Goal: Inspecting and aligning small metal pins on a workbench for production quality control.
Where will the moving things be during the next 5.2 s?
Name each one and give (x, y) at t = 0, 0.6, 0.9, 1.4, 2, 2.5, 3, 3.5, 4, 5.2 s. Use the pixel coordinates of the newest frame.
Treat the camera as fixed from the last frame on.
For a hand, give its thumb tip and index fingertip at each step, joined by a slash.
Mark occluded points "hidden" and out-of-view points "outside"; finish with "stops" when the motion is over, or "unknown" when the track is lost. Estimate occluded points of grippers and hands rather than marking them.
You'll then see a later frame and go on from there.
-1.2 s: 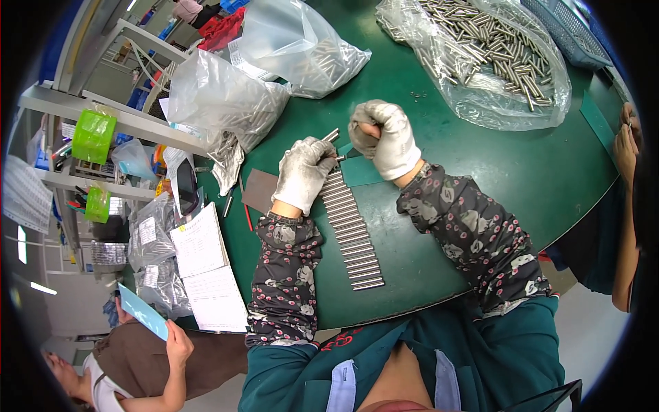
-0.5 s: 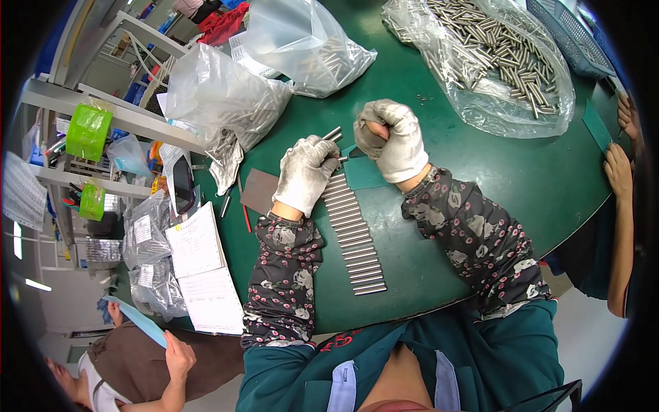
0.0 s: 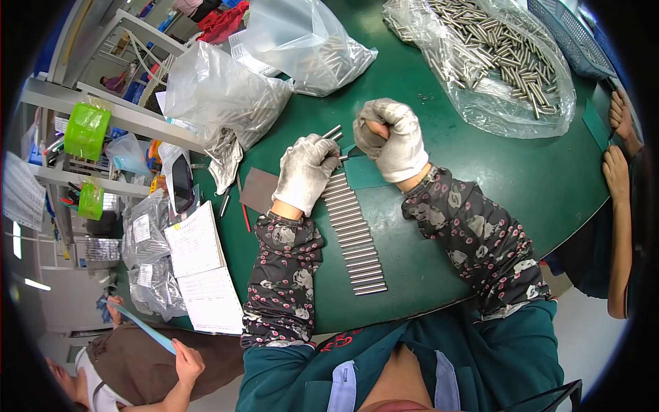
right hand: (379, 104)/(387, 136) (366, 116)/(378, 145) (370, 111)/(381, 141) (375, 108)/(383, 139) (376, 107)/(387, 137) (358, 116)/(374, 147) (341, 133)/(337, 153) (375, 107)/(385, 138) unknown

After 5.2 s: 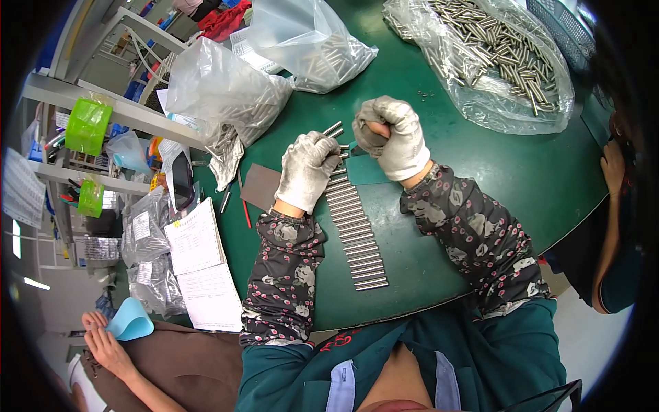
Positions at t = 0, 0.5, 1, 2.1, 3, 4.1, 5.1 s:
thin metal hand tool: (359, 153) (356, 155) (356, 156) (356, 155) (354, 154) (365, 149) (342, 148)
left hand: (334, 160)/(336, 149) (336, 160)/(336, 151) (337, 159)/(336, 152) (335, 158)/(335, 149) (338, 158)/(337, 150) (330, 152)/(333, 141) (321, 151)/(326, 148)
right hand: (379, 100)/(387, 134) (368, 108)/(379, 140) (369, 107)/(379, 141) (371, 105)/(380, 136) (348, 105)/(363, 136) (371, 89)/(381, 123) (358, 98)/(371, 129)

